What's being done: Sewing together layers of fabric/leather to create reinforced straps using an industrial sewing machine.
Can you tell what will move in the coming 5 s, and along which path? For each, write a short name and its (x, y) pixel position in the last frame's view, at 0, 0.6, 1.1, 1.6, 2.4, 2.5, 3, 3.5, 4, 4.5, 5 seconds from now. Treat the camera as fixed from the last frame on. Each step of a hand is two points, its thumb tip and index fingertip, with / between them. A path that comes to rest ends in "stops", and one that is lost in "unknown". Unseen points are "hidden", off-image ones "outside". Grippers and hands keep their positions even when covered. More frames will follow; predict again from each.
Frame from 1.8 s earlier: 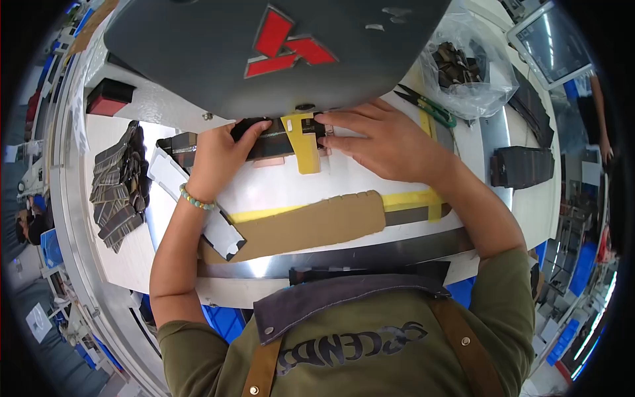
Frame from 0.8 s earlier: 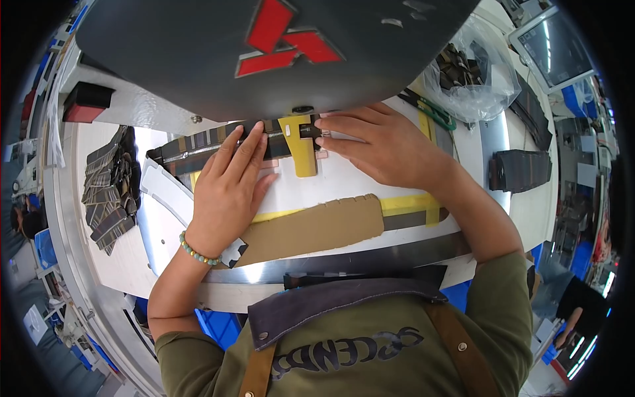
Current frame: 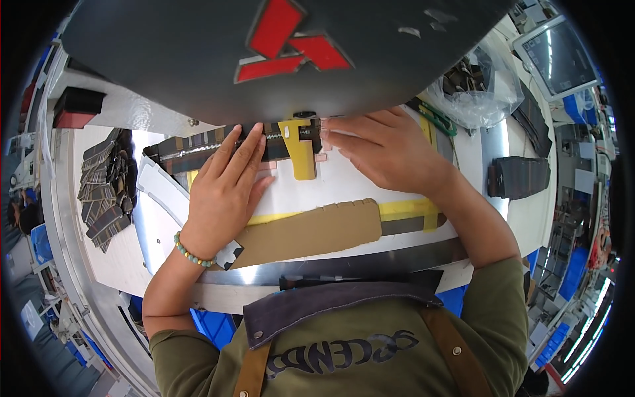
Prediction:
small dark fabric tab: hidden hidden hidden hidden hidden hidden (451, 78) (384, 130) (314, 171) stops
left hand: (259, 180)/(260, 139) (261, 180)/(261, 139) (261, 181)/(261, 138) (264, 179)/(262, 140) (263, 174)/(260, 137) (263, 175)/(259, 138) (281, 217)/(287, 177) (309, 209)/(319, 172) (298, 169)/(310, 177) (306, 170)/(306, 188) (295, 170)/(298, 190)
right hand: (344, 155)/(332, 144) (346, 161)/(334, 133) (345, 166)/(329, 143) (353, 160)/(337, 142) (444, 89)/(443, 79) (443, 91)/(443, 82) (451, 90)/(448, 77) (391, 135)/(386, 122) (346, 177)/(334, 164) (345, 183)/(341, 180) (341, 184)/(341, 180)

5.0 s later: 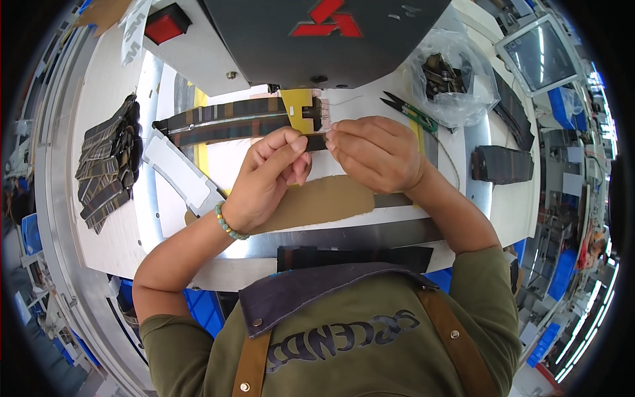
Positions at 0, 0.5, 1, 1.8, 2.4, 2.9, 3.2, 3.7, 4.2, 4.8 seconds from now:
small dark fabric tab: (316, 142) (313, 137) (316, 139) (259, 118) (310, 150) (314, 131) (307, 126) (315, 136) (303, 110) (310, 113)
left hand: (299, 139)/(300, 158) (304, 128)/(293, 151) (310, 134)/(296, 142) (245, 107)/(258, 136) (296, 133)/(296, 156) (300, 126)/(301, 140) (290, 121)/(296, 131) (297, 138)/(302, 145) (284, 140)/(290, 119) (293, 158)/(302, 119)
right hand: (339, 155)/(339, 150) (338, 148)/(338, 146) (337, 154)/(335, 150) (349, 140)/(350, 136) (322, 144)/(319, 167) (321, 133)/(320, 146) (338, 129)/(330, 133) (342, 150)/(336, 144) (328, 124)/(326, 121) (343, 131)/(333, 118)

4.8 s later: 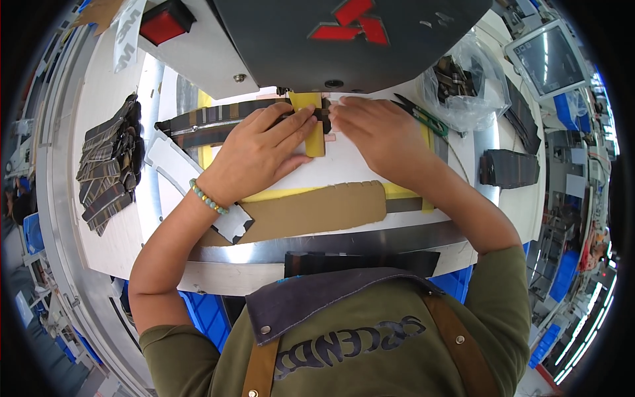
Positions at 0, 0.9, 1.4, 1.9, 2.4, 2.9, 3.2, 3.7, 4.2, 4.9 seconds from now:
small dark fabric tab: (320, 115) (322, 114) (328, 99) (331, 98) (328, 104) (325, 109) (318, 114) stops
white-backed fabric panel: (185, 178) (185, 178) (185, 178) (185, 178) (185, 178) (185, 178) (185, 178) (207, 212) (219, 211) (259, 183)
left hand: (301, 161)/(312, 121) (301, 160)/(313, 120) (310, 139)/(321, 99) (315, 137)/(317, 99) (314, 131)/(313, 96) (308, 151)/(317, 111) (279, 159)/(294, 121) (202, 194)/(214, 165) (213, 180)/(206, 170) (237, 150)/(226, 140)
right hand: (353, 134)/(344, 121) (344, 130)/(346, 95) (350, 113)/(350, 81) (351, 113)/(352, 81) (351, 109)/(349, 80) (449, 270)/(446, 267) (371, 273)/(369, 270) (390, 310)/(386, 305) (389, 302)/(384, 296) (398, 303)/(393, 294)

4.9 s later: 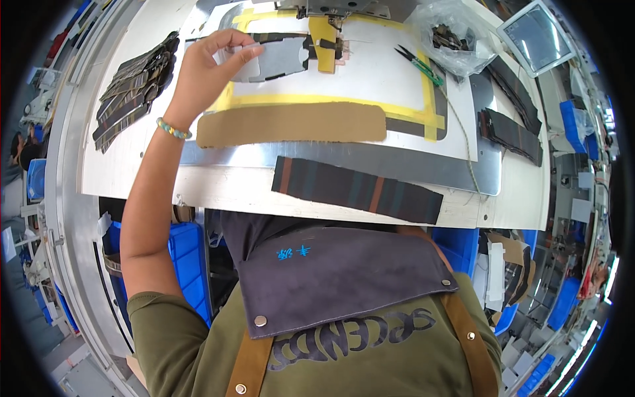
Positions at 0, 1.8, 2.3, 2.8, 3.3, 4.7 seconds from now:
white-backed fabric panel: (270, 60) (362, 57) (367, 58) (368, 60) (361, 55) (358, 53)
left hand: (256, 58)/(248, 55) (325, 83)/(330, 57) (321, 82)/(333, 60) (321, 83)/(336, 57) (324, 82)/(334, 58) (313, 64)/(323, 43)
right hand: (396, 269)/(391, 262) (350, 48)/(349, 47) (349, 47)/(352, 47) (352, 45)/(349, 44) (378, 68)/(358, 61) (372, 60)/(348, 51)

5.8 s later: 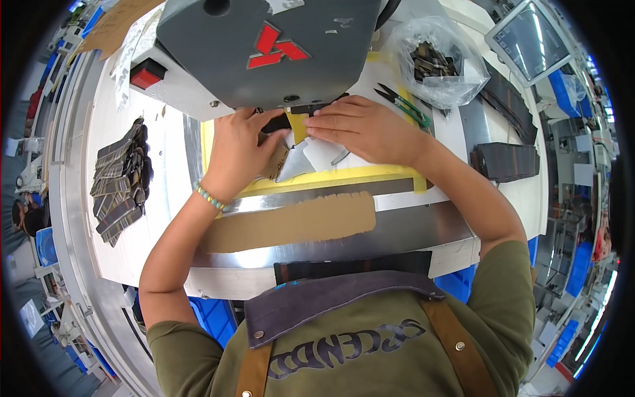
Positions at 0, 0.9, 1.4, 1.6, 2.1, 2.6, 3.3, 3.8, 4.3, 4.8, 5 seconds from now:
dark plaid zipper strip: (275, 122) (278, 127) (280, 138) (284, 134) (283, 128) (282, 135) (249, 119) hidden hidden hidden hidden
white-backed fabric panel: (319, 156) (327, 170) (328, 171) (327, 171) (328, 171) (328, 171) (326, 167) (323, 158) (315, 137) (310, 143) (313, 149)
left hand: (283, 134)/(273, 119) (297, 119)/(286, 123) (299, 134)/(295, 127) (301, 157)/(309, 129) (304, 148)/(306, 116) (285, 151)/(279, 114) (292, 169)/(295, 121) (294, 157)/(291, 116) (283, 139)/(275, 118) (283, 140)/(281, 109) (281, 152)/(286, 111)
right hand: (337, 138)/(316, 126) (342, 146)/(320, 140) (342, 145)/(322, 137) (344, 146)/(323, 137) (344, 144)/(323, 127) (344, 147)/(322, 131) (343, 142)/(323, 128) (343, 134)/(322, 119) (345, 112)/(324, 98) (338, 124)/(317, 115) (341, 127)/(318, 112)

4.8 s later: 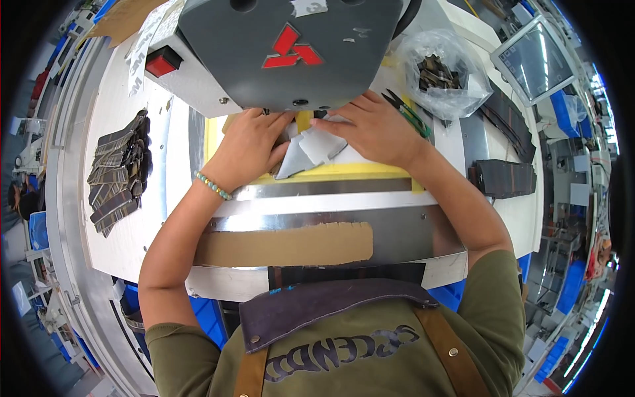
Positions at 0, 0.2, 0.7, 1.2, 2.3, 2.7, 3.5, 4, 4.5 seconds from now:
left hand: (287, 145)/(287, 113) (284, 156)/(292, 116) (283, 155)/(293, 116) (225, 229)/(213, 208) (294, 271)/(298, 258) (298, 272)/(303, 258) (225, 219)/(233, 213) (276, 155)/(267, 118) (275, 155)/(268, 116)
right hand: (342, 133)/(322, 122) (344, 136)/(323, 119) (348, 135)/(327, 117) (350, 134)/(331, 116) (351, 121)/(322, 111) (352, 120)/(322, 108) (355, 127)/(326, 113) (351, 134)/(330, 111) (352, 133)/(331, 110)

